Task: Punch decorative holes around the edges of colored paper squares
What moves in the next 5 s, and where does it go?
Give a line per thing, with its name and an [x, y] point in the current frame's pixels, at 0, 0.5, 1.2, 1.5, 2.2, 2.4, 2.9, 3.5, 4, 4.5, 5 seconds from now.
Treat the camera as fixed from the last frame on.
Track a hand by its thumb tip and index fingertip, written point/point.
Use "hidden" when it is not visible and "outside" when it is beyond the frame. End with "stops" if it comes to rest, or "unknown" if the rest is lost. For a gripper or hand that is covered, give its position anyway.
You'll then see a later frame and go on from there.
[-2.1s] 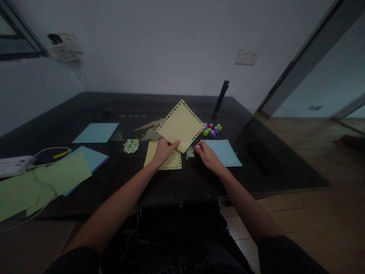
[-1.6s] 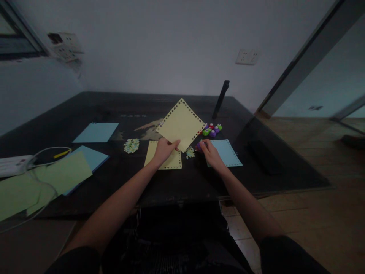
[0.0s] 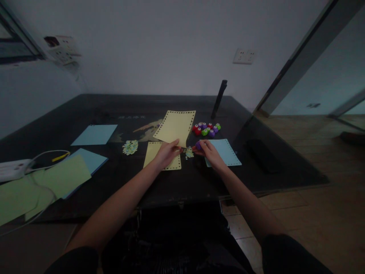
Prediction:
yellow punched paper square: [176, 127] [179, 129] [176, 125] [177, 126] [182, 131] [185, 132] [190, 136] [205, 135] [221, 150] [219, 152] [220, 153]
purple craft punch: [198, 145] [197, 146] [198, 145] [203, 143] [224, 131] [222, 131] stops
left hand: [180, 141]/[179, 141] [182, 141]/[182, 141] [180, 139]/[179, 142] [181, 141]/[179, 142] [181, 143]/[179, 143] [182, 144]/[181, 144] [183, 145]/[183, 146] [191, 142]/[186, 128] [206, 151]/[208, 150] [207, 157]/[207, 152] [208, 158]/[207, 153]
right hand: [200, 141]/[199, 145] [198, 143]/[197, 146] [199, 141]/[198, 143] [202, 143]/[200, 138] [221, 132]/[222, 131] [219, 132]/[220, 131] [212, 126]/[210, 130] [219, 133]/[220, 131] [231, 146]/[231, 141] [230, 150]/[229, 147] [230, 150]/[229, 148]

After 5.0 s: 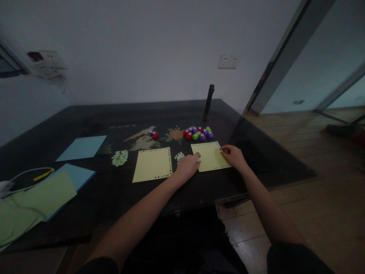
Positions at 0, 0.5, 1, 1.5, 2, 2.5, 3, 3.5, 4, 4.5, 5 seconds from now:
yellow punched paper square: [153, 164] [153, 164] [153, 164] [153, 164] [153, 164] [153, 165] [153, 162] [153, 155] [157, 147] [157, 146] [183, 132]
left hand: [199, 162]/[199, 157] [207, 174]/[204, 157] [206, 171]/[204, 156] [186, 154]/[186, 147] [148, 156]/[148, 149] [150, 160]/[148, 150] [149, 159]/[148, 148] [143, 146]/[141, 140] [146, 149]/[147, 151] [146, 148]/[147, 150] [154, 136]/[155, 133]
right hand: [222, 153]/[220, 151] [223, 151]/[222, 149] [223, 151]/[221, 149] [219, 148]/[217, 145] [166, 155]/[165, 146] [166, 156]/[163, 147] [166, 153]/[164, 143] [167, 147]/[168, 145] [170, 142]/[169, 140] [168, 149]/[172, 150] [190, 140]/[190, 137]

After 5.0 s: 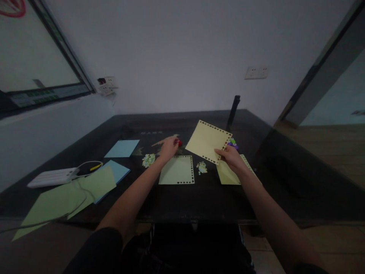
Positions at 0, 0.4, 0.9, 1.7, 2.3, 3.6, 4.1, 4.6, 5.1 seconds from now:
red craft punch: [179, 143] [179, 142] [184, 146] [196, 156] stops
left hand: [178, 143]/[179, 141] [181, 144]/[180, 141] [187, 148]/[186, 144] [196, 154]/[198, 151] [199, 155]/[199, 152] [199, 155]/[200, 155] stops
right hand: [214, 150]/[214, 147] [215, 151]/[215, 147] [214, 150]/[214, 146] [211, 151]/[212, 146] [212, 150]/[212, 145] [208, 153]/[210, 141] stops

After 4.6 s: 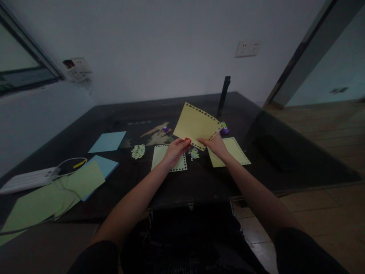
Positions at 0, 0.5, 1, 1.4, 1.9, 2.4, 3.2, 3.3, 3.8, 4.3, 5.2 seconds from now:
yellow punched paper square: [197, 126] [197, 126] [197, 126] [197, 126] [197, 126] [197, 125] [207, 130] [207, 130] [206, 131] [207, 130] [213, 124]
red craft punch: [188, 142] [188, 142] [188, 142] [187, 142] [187, 141] [187, 141] [194, 145] stops
left hand: [190, 141]/[189, 141] [190, 142]/[189, 141] [190, 141]/[189, 141] [190, 142]/[190, 142] [190, 141]/[190, 142] [190, 141]/[190, 140] [197, 145]/[198, 145] [197, 145]/[198, 145] [197, 146]/[197, 145] [198, 147]/[196, 145] [197, 155]/[198, 142]
right hand: [198, 139]/[200, 125] [198, 139]/[200, 124] [198, 140]/[200, 125] [198, 140]/[200, 125] [198, 140]/[200, 126] [197, 139]/[200, 125] [205, 144]/[209, 132] [205, 145]/[209, 132] [205, 145]/[208, 133] [206, 144]/[210, 132] [210, 140]/[214, 130]

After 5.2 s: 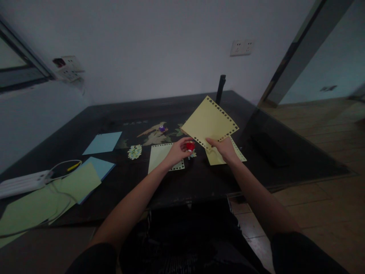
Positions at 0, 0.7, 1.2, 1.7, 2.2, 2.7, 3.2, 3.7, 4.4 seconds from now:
yellow punched paper square: [209, 123] [210, 122] [224, 115] [242, 116] [257, 121] [255, 120] [257, 119] [255, 119] [220, 136]
red craft punch: [190, 146] [187, 147] [187, 144] [190, 136] [203, 121] [208, 120] [220, 129] stops
left hand: [194, 154]/[195, 141] [188, 155]/[194, 144] [191, 148]/[192, 141] [195, 139]/[195, 135] [208, 123]/[207, 120] [212, 122]/[211, 120] [224, 130]/[220, 128] [210, 122]/[213, 122] [200, 143]/[200, 144]
right hand: [206, 139]/[210, 129] [207, 138]/[211, 128] [217, 132]/[219, 127] [236, 132]/[238, 126] [245, 135]/[245, 132] [244, 136]/[242, 135] [244, 135]/[243, 133] [242, 136]/[241, 135] [227, 143]/[225, 144]

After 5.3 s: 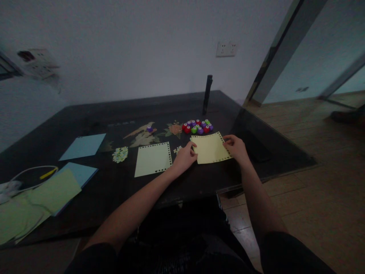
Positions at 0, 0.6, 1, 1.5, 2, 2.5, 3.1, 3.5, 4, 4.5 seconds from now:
pale green punched paper square: [153, 159] [153, 159] [153, 159] [153, 159] [153, 159] [153, 159] [156, 160] [156, 159] [152, 149] [152, 141]
left hand: [196, 155]/[198, 148] [196, 157]/[199, 154] [205, 164]/[204, 157] [205, 164]/[206, 157] [189, 151]/[192, 147] [145, 150]/[146, 146] [148, 155]/[147, 147] [145, 153]/[145, 149] [138, 143]/[138, 143] [150, 147]/[151, 144]
right hand: [224, 144]/[222, 139] [224, 144]/[221, 141] [224, 143]/[222, 140] [222, 144]/[220, 140] [219, 140]/[216, 137] [168, 144]/[166, 139] [166, 149]/[165, 142] [166, 149]/[165, 143] [163, 143]/[164, 141] [164, 139]/[165, 138]

